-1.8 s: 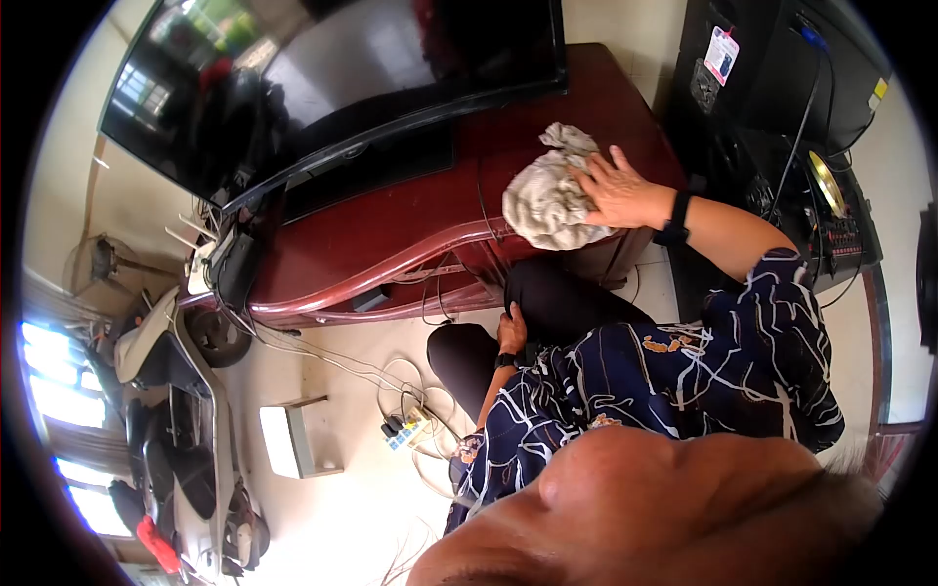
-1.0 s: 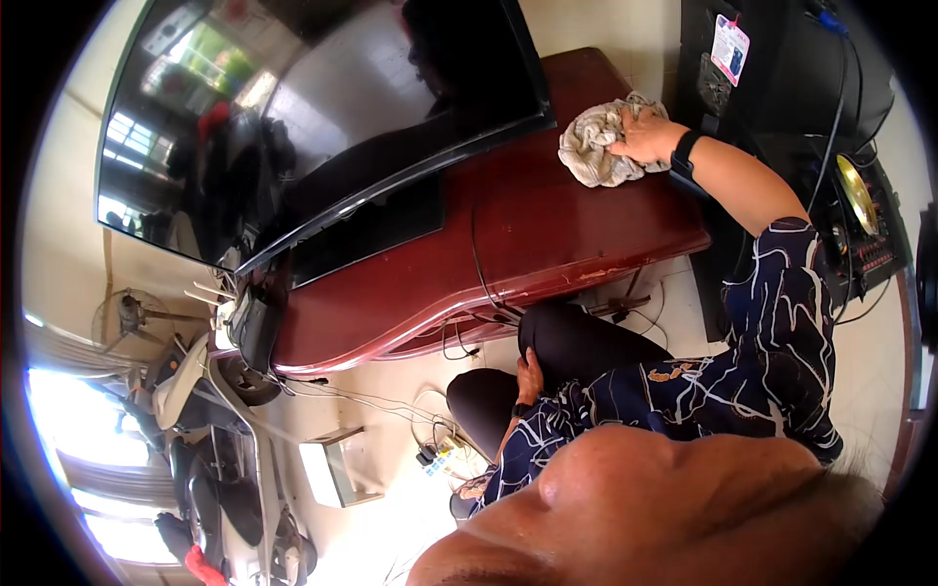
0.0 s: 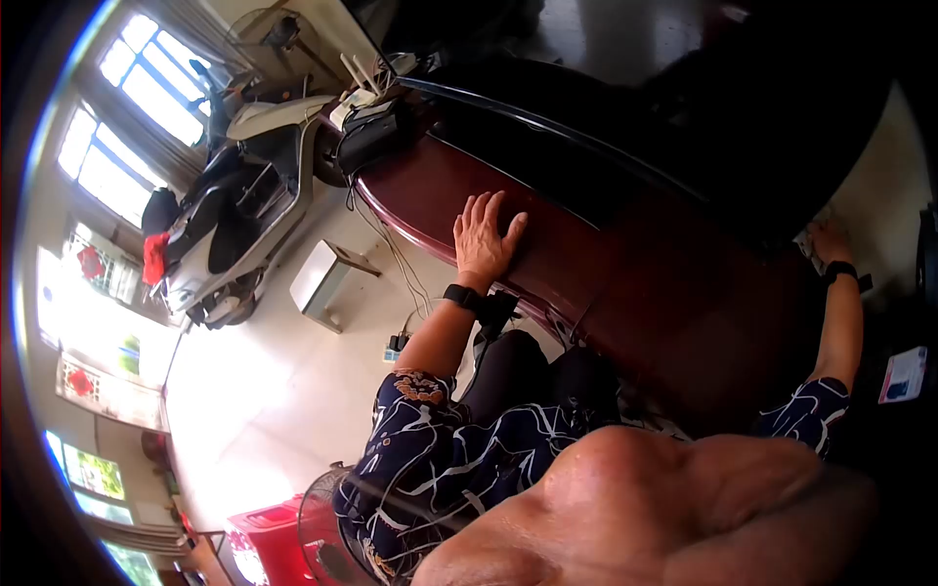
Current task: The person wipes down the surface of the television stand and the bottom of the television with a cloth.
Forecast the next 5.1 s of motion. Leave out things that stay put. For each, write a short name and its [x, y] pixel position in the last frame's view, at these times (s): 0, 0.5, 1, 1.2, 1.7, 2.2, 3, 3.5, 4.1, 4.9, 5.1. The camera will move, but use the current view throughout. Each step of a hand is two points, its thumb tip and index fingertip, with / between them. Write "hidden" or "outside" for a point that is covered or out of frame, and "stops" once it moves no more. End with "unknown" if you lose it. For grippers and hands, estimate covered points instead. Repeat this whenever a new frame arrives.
beige cleaning cloth: [811, 239] [825, 240] [812, 229] [801, 249] [788, 313] [760, 257] [685, 194] [685, 199] [670, 264] [585, 190] [603, 196]
left hand: [517, 213]/[496, 190] [518, 215]/[494, 193] [520, 183]/[500, 167] [526, 187]/[508, 171] stops
right hand: [808, 218]/[825, 217] [821, 214]/[835, 208] [808, 224]/[829, 229] [803, 255]/[829, 260] [782, 325]/[820, 338] [750, 264]/[786, 270] [667, 185]/[704, 171] [685, 203]/[704, 187] [676, 265]/[699, 252] [573, 181]/[572, 146] [600, 181]/[609, 156]

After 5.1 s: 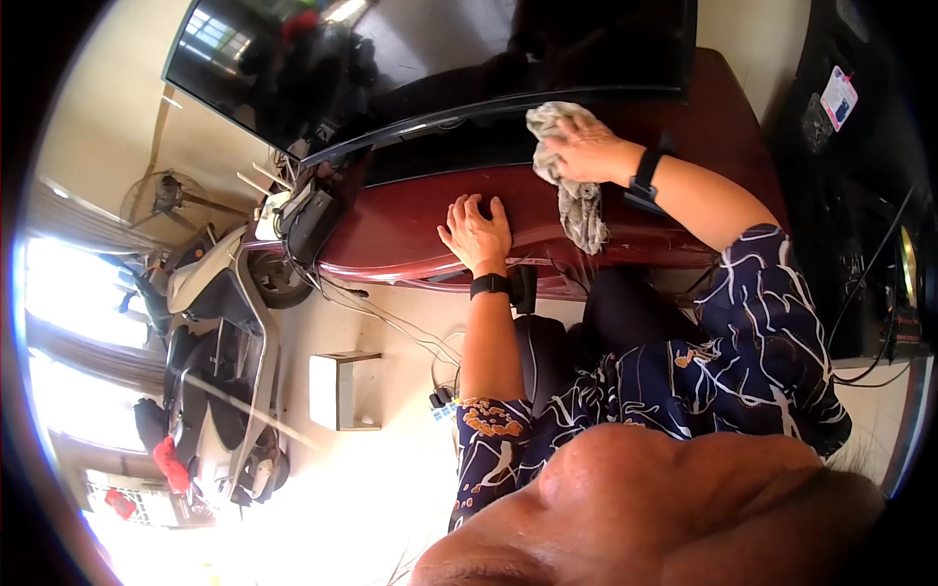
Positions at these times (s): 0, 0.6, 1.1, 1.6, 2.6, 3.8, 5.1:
beige cleaning cloth: [567, 170] [575, 177] [569, 229] [707, 146] [770, 159] [652, 131] [731, 153]
right hand: [560, 158]/[552, 134] [560, 148]/[564, 120] [559, 209]/[557, 195] [743, 107]/[741, 90] [806, 70]/[798, 67] [603, 123]/[605, 104] [678, 115]/[666, 94]

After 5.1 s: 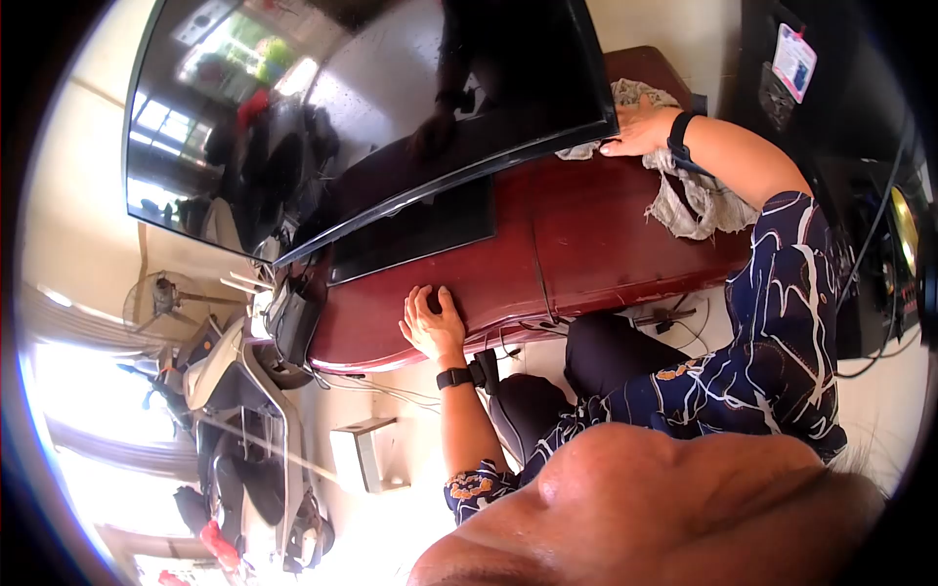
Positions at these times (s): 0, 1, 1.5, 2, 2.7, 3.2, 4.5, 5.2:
beige cleaning cloth: [671, 170] [679, 135] [702, 183] [714, 224] [609, 254] [574, 259] [704, 177] [687, 160]
right hand: [603, 148]/[589, 125] [652, 93]/[649, 73] [689, 149]/[682, 129] [718, 199]/[717, 183] [578, 291]/[580, 269] [567, 307]/[564, 298] [675, 115]/[667, 96] [644, 115]/[636, 101]

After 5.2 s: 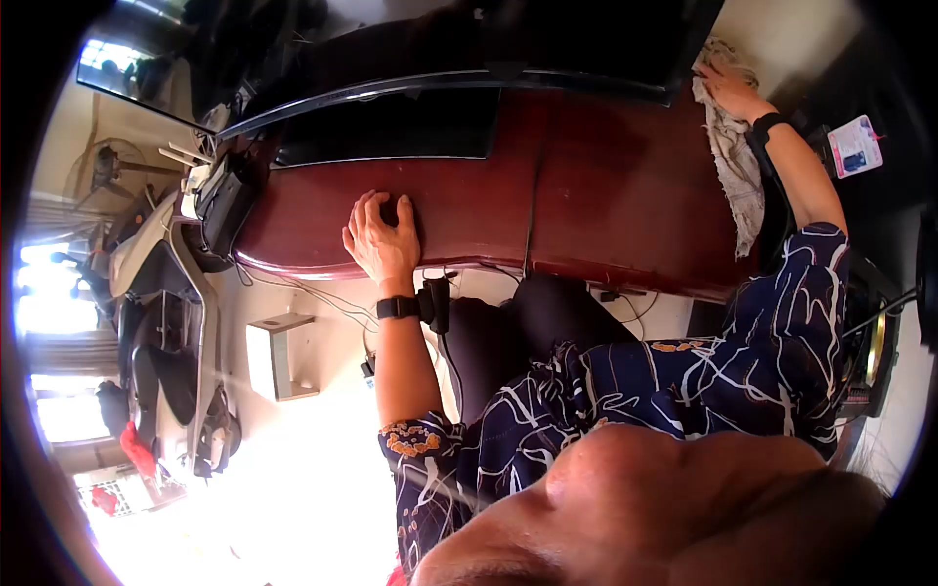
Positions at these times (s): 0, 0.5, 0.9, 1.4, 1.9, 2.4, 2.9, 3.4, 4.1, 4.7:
beige cleaning cloth: [730, 144] [654, 144] [578, 146] [603, 145] [613, 138] [613, 116] [717, 179] [742, 101] [719, 96] [740, 111]
left hand: [403, 196]/[386, 193] [409, 180]/[389, 176] [414, 176]/[394, 173] [418, 177]/[396, 171] [423, 176]/[402, 170] [423, 176]/[404, 171] [426, 176]/[406, 171] [426, 177]/[404, 174] [418, 182]/[400, 180] [418, 178]/[399, 177]
right hand: [706, 81]/[700, 64] [631, 174]/[607, 145] [548, 210]/[510, 189] [563, 175]/[542, 128] [518, 119]/[540, 62] [578, 193]/[561, 137] [731, 232]/[720, 196] [732, 116]/[723, 87] [685, 56]/[674, 37] [732, 110]/[725, 96]

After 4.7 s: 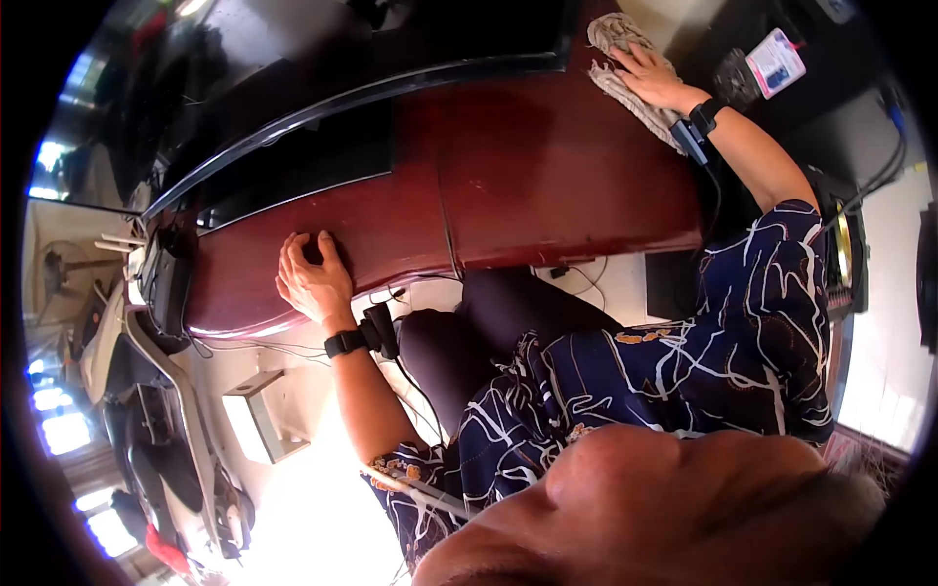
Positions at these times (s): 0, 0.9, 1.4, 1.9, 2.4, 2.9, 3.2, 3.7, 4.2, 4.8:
beige cleaning cloth: [630, 76] [665, 188] [522, 212] [537, 231] [365, 283] [282, 331] [378, 237] [366, 219] [261, 252] [205, 268]
left hand: [323, 231]/[307, 233] [319, 226]/[310, 227] [317, 225]/[308, 228] [351, 271]/[320, 259] [450, 341]/[410, 288] [288, 351]/[269, 322] [405, 271]/[367, 227] [386, 227]/[352, 194] [275, 253]/[239, 231] [210, 264]/[184, 266]
right hand: [621, 77]/[613, 64] [632, 192]/[638, 170] [458, 252]/[446, 231] [540, 219]/[523, 205] [390, 264]/[352, 222] [426, 196]/[416, 189] [474, 88]/[459, 96] [469, 115]/[454, 120] [471, 125]/[458, 127] [474, 122]/[464, 127]

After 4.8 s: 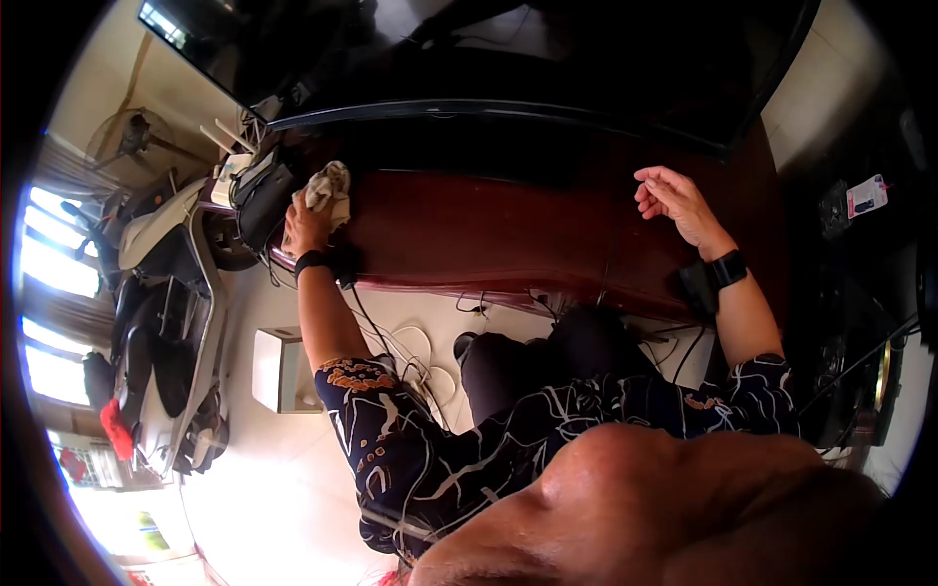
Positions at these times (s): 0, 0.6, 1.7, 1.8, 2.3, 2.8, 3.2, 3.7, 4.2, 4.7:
beige cleaning cloth: [325, 196] [345, 224] [417, 194] [390, 194] [339, 146] [364, 148] [503, 144] [615, 178] [615, 160] [601, 196]
left hand: [334, 194]/[304, 185] [358, 230]/[318, 216] [426, 203]/[399, 168] [399, 199]/[372, 173] [343, 143]/[314, 139] [386, 139]/[366, 121] [521, 161]/[515, 125] [631, 200]/[648, 176] [637, 161]/[647, 141] [613, 211]/[627, 179]
right hand: [648, 174]/[634, 175] [632, 177]/[622, 179] [625, 181]/[616, 179] [626, 182]/[617, 180] [632, 191]/[623, 189] [637, 188]/[632, 191] [638, 176]/[631, 183] [676, 146]/[663, 146] [666, 152]/[659, 154] [664, 139]/[649, 145]

